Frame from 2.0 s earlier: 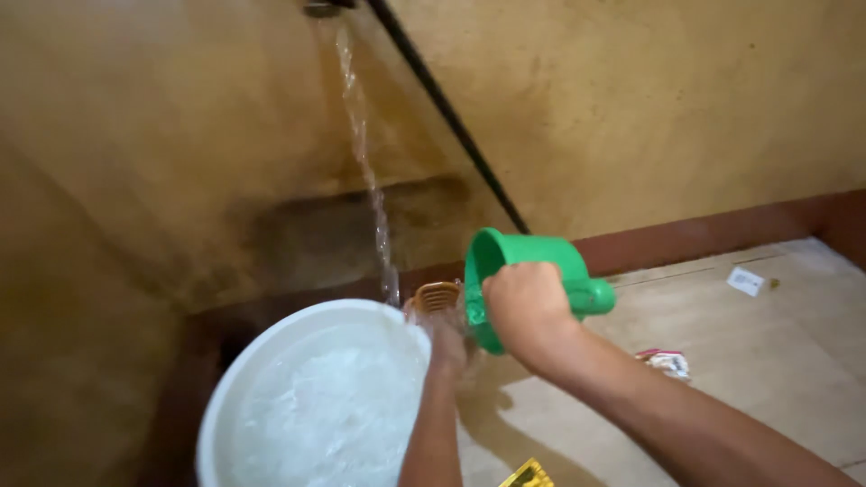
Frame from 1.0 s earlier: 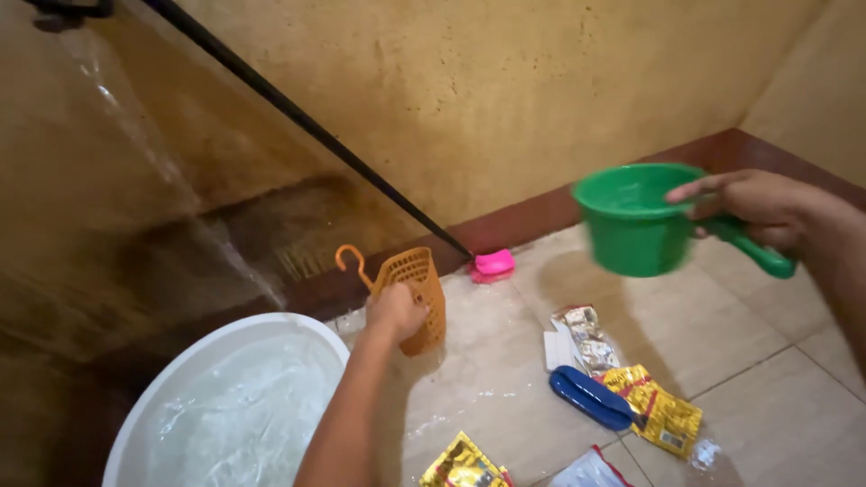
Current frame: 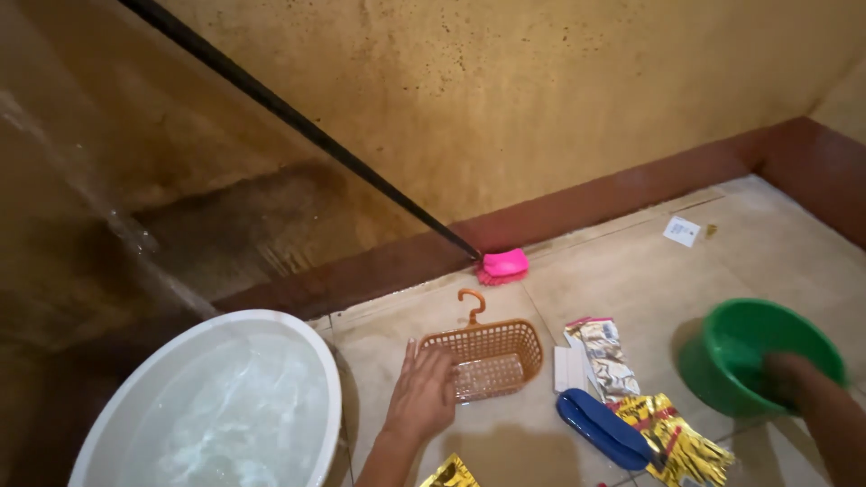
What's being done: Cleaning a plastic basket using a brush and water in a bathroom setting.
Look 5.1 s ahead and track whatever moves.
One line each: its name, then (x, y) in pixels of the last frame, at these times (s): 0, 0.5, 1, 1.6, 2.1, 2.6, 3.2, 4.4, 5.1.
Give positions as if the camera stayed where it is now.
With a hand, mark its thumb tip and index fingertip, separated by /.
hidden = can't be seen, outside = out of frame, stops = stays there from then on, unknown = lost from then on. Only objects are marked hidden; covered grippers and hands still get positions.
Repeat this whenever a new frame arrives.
orange plastic basket with hook: (483, 360) (471, 353) (492, 386) (507, 386) (520, 371) (487, 368) (513, 371) (492, 374) (501, 347)
blue scrub brush: (604, 429) (581, 420) (576, 353) (505, 381) (597, 397) (517, 394) (507, 426) (544, 393) hidden
left hand: (443, 384)/(454, 363) (470, 391)/(471, 387) (472, 385)/(472, 384) (484, 388)/(482, 390) (452, 380)/(457, 413) (463, 399)/(451, 365) (489, 411)/(486, 371) (480, 359)/(479, 351) (532, 361)/(544, 331)
right hand: (718, 343)/(709, 352) (580, 429)/(573, 387) (561, 354)/(582, 332) (504, 374)/(527, 347) (589, 378)/(615, 358) (517, 400)/(521, 376) (500, 416)/(496, 389) (538, 403)/(548, 367) (518, 394)/(522, 372)

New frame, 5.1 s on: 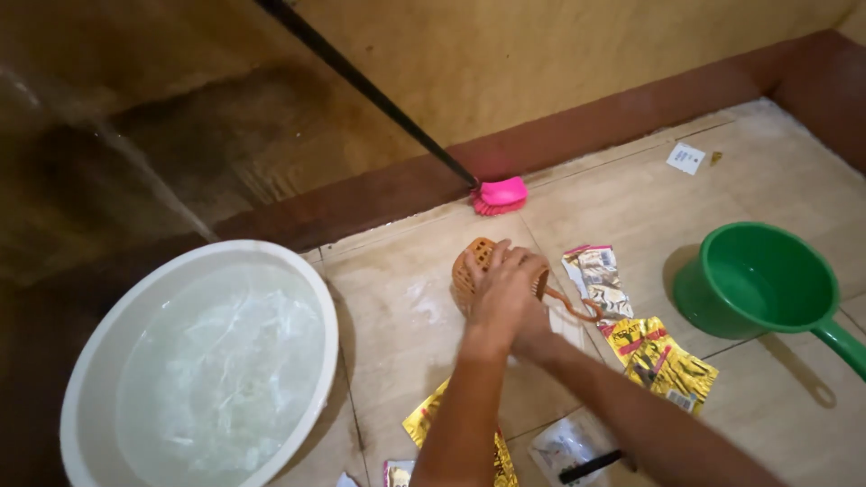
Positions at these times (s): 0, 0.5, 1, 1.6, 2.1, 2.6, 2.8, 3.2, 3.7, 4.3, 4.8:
orange plastic basket with hook: (495, 277) (498, 270) (490, 268) (492, 276) (483, 278) (461, 317) (467, 305) (475, 304) (486, 303) stops
blue scrub brush: hidden hidden hidden (526, 345) (585, 370) (498, 313) (494, 319) (487, 331) (527, 312) (483, 333) (486, 344)
left hand: (527, 291)/(540, 261) (528, 291)/(546, 266) (515, 287)/(534, 267) (518, 290)/(530, 252) (466, 315)/(438, 280) (484, 334)/(467, 289) (479, 334)/(474, 290) (480, 339)/(486, 295) (494, 333)/(499, 297) (478, 320)/(493, 293) (480, 326)/(494, 294)
right hand: (509, 325)/(514, 304) (494, 328)/(500, 310) (501, 345)/(514, 322) (514, 351)/(527, 334) (570, 373)/(586, 356) (493, 329)/(503, 295) (473, 365)/(476, 343) (492, 326)/(498, 321) (511, 320)/(528, 322) (478, 334)/(482, 318) (476, 362)/(486, 336)

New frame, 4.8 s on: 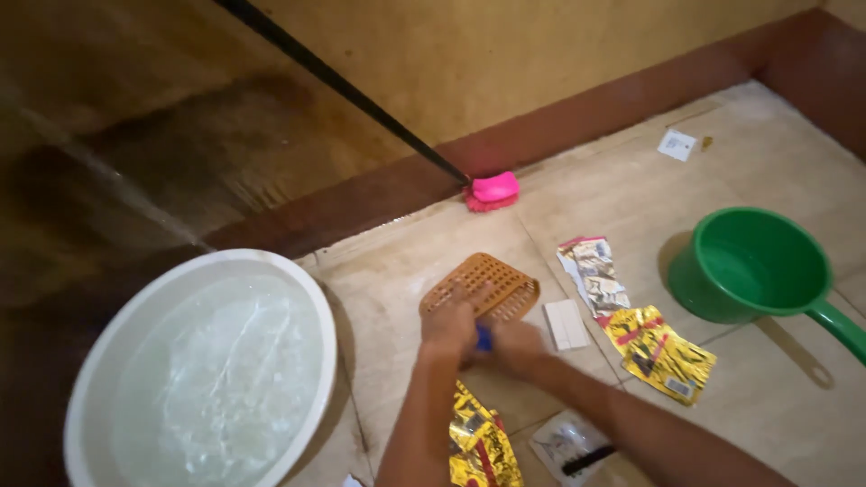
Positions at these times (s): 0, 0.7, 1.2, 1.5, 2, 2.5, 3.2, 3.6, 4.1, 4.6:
green plastic water dipper: (751, 266) (751, 266) (751, 266) (751, 266) (751, 266) (751, 266) (751, 266) (751, 266) (764, 271) (688, 252)
orange plastic basket with hook: (479, 294) (459, 295) (479, 276) (477, 272) (482, 272) (475, 304) (486, 326) (487, 322) (483, 313) (483, 313)
blue scrub brush: (483, 338) (538, 315) hidden hidden hidden (582, 313) (478, 315) (462, 320) (480, 320) (502, 319)
left hand: (477, 321)/(489, 288) (438, 289)/(426, 255) (483, 278)/(482, 251) (477, 277)/(482, 256) (472, 281)/(488, 248) (436, 292)/(430, 255) (442, 328)/(437, 312) (443, 317)/(441, 312) (414, 285)/(390, 280) (519, 295)/(513, 300)
right hand: (474, 357)/(483, 331) (537, 340)/(539, 293) (477, 340)/(482, 324) (467, 329)/(475, 297) (463, 319)/(469, 313) (575, 341)/(583, 305) (462, 331)/(456, 324) (475, 338)/(469, 327) (764, 274)/(794, 287) (728, 276)/(772, 285)

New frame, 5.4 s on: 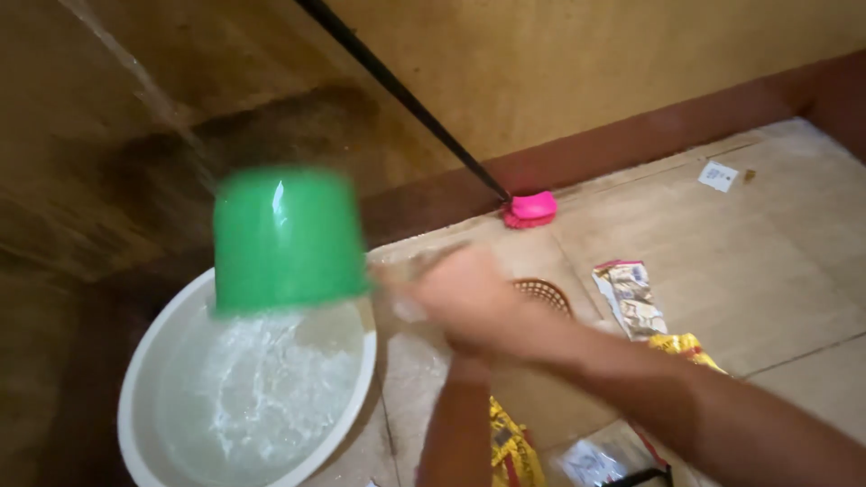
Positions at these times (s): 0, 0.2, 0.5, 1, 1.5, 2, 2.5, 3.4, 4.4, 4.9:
green plastic water dipper: (290, 241) (256, 315) (292, 344) (358, 178) (429, 127) (507, 164) (560, 169) (560, 129) (691, 200) (744, 248)
orange plastic basket with hook: (530, 303) (530, 303) (530, 303) (530, 303) (530, 303) (530, 303) (540, 308) (559, 270) (532, 297) (477, 262)
blue scrub brush: (519, 323) (515, 321) (489, 268) (493, 305) (496, 277) (480, 311) (455, 366) stops
left hand: (509, 326)/(488, 285) (516, 317)/(501, 301) (493, 270)/(484, 272) (480, 266)/(487, 275) (475, 261)/(486, 271) (473, 326)/(442, 323) (525, 265)/(504, 258) (524, 253)/(503, 229) (504, 303)/(503, 301) (476, 283)/(476, 273)
right hand: (435, 297)/(379, 266) (352, 343)/(313, 320) (345, 348)/(345, 338) (438, 234)/(457, 260) (480, 199)/(504, 231) (563, 219)/(578, 251) (614, 220)/(654, 235) (629, 187)/(670, 202) (730, 216)/(732, 238) (603, 348)/(601, 340)

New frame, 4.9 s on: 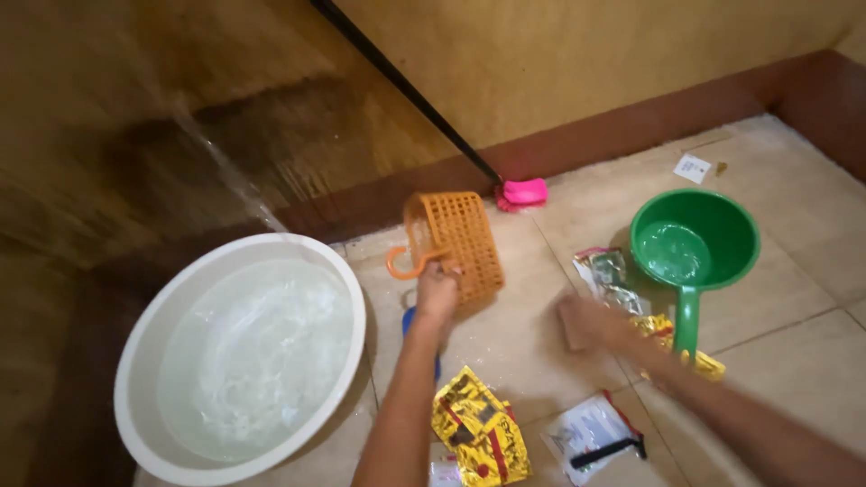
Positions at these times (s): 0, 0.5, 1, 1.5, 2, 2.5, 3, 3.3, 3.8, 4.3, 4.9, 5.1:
orange plastic basket with hook: (455, 246) (442, 237) (442, 238) (483, 286) (477, 285) (487, 297) (510, 306) (505, 302) (517, 319) (522, 314) (521, 322) (520, 326)
blue scrub brush: (413, 331) (418, 328) (542, 309) (575, 300) (518, 282) (547, 286) (600, 305) (557, 318) (549, 283) (535, 341) (561, 334) (574, 295)
left hand: (459, 269)/(458, 260) (432, 257)/(432, 244) (450, 258)/(431, 234) (488, 304)/(469, 288) (487, 309)/(482, 301) (496, 317)/(495, 307) (498, 321)/(496, 313) (494, 322)/(489, 328) (492, 326)/(486, 326) (489, 327)/(485, 327) stops
right hand: (578, 332)/(577, 324) (406, 386)/(387, 371) (535, 308)/(536, 299) (565, 317)/(585, 291) (511, 283)/(527, 271) (514, 294)/(535, 275) (575, 294)/(605, 282) (541, 329)/(557, 304) (517, 300)/(534, 281) (532, 355)/(516, 323) (546, 360)/(541, 332) (548, 339)/(547, 318)

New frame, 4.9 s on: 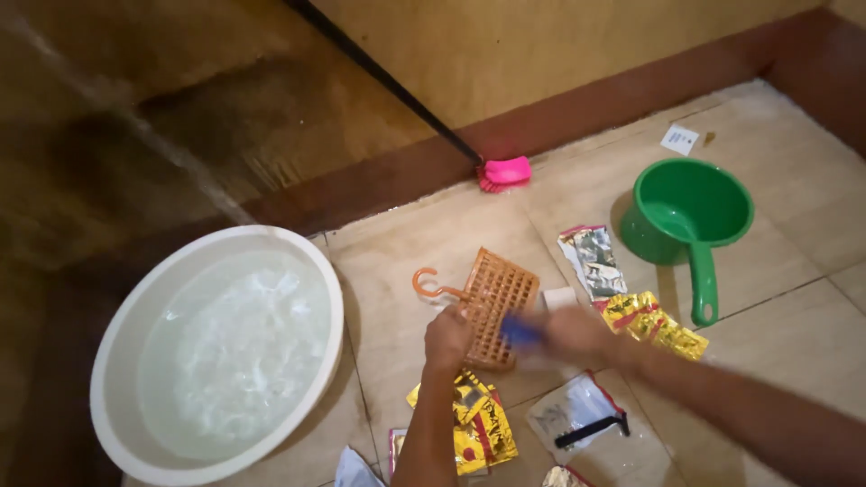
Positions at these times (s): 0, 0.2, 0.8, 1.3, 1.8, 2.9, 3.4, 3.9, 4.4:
orange plastic basket with hook: (498, 307) (498, 311) (499, 309) (502, 297) (465, 276) (481, 270) (492, 283) (496, 274) (486, 276)
blue scrub brush: (524, 333) (542, 287) (504, 313) (594, 276) (544, 275) (511, 277) (512, 265) (524, 238) (524, 256)
left hand: (464, 310)/(461, 311) (465, 313)/(462, 317) (467, 312)/(466, 315) (485, 318)/(479, 312) (478, 293)/(492, 286) (465, 269)/(487, 257) (462, 278)/(482, 266) (463, 282)/(481, 264) (457, 286)/(472, 271)
right hand: (524, 345)/(519, 316) (526, 323)/(526, 301) (497, 331)/(489, 298) (571, 267)/(593, 254) (515, 273)/(535, 250) (501, 273)/(517, 244) (494, 277)/(510, 244) (497, 255)/(515, 224) (512, 266)/(527, 237)

